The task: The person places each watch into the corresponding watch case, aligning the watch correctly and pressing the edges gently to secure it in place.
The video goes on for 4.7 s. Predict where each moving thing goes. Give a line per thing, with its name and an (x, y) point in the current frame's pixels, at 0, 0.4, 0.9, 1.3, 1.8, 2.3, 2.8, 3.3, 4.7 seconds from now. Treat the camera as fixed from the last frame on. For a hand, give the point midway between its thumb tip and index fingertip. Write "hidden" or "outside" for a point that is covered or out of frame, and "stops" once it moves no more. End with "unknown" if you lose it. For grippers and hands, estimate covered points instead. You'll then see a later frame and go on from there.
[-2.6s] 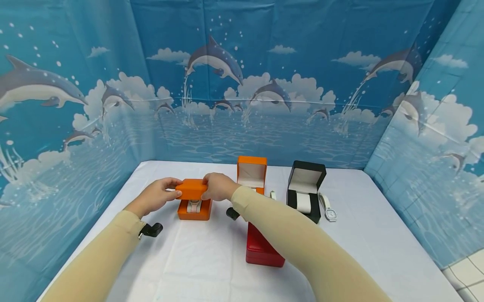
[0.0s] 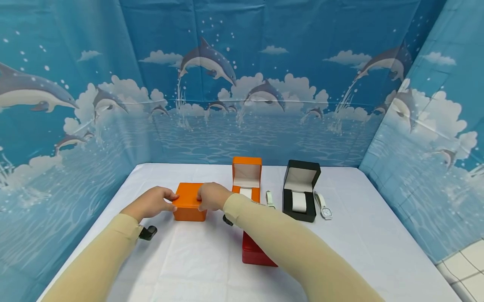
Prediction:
left hand: (185, 205) (186, 203) (223, 186) (245, 191) (253, 196) stops
right hand: (205, 205) (209, 197) (249, 172) (273, 194) (279, 210) (278, 210) (276, 211) (275, 211) (275, 207)

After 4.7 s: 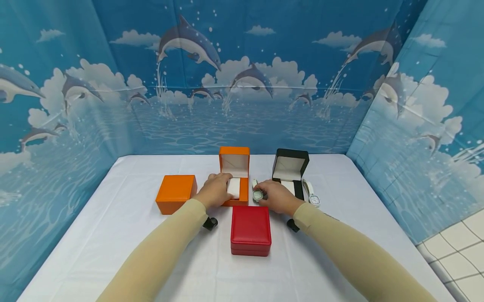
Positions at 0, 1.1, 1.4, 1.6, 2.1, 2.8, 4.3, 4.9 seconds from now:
white watch cushion: (234, 188) (234, 187) (234, 187) (234, 187) (234, 186) (233, 184) (232, 178) (233, 178)
pale green wristwatch: (258, 194) (258, 192) (258, 191) (258, 191) (258, 191) (259, 190) (260, 185) (260, 179)
left hand: (242, 187) (241, 186) (241, 186) (241, 186) (241, 185) (240, 184) (239, 177) (239, 176)
right hand: (263, 197) (264, 193) (264, 193) (264, 193) (264, 193) (264, 192) (266, 187) (266, 181)

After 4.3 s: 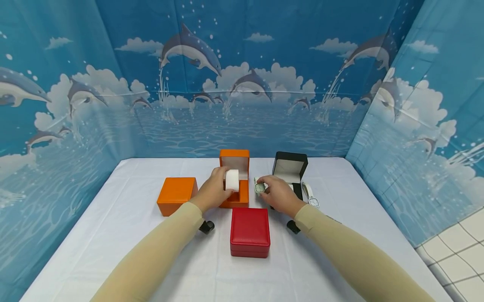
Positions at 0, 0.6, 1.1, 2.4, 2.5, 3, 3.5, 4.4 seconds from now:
pale green wristwatch: (259, 187) (259, 181) (257, 178) (250, 180) stops
right hand: (265, 189) (265, 183) (263, 179) (256, 183) stops

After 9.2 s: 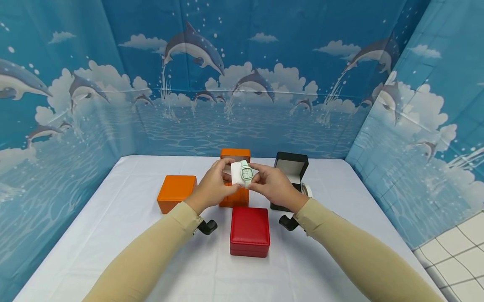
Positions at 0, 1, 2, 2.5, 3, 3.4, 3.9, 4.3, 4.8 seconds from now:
right hand: (255, 175) (253, 177) (253, 179) (251, 180) (251, 180) (249, 182) stops

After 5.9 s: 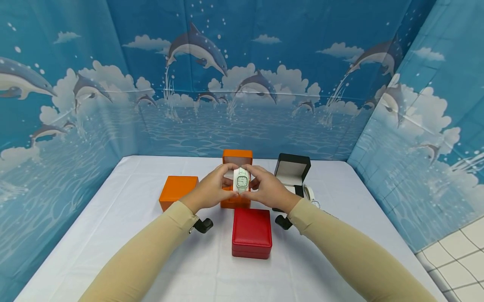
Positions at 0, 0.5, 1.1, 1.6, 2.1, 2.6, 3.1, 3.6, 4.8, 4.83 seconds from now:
white watch cushion: (240, 181) (241, 181) (237, 181) (237, 183) (237, 184) (237, 185) (236, 187) stops

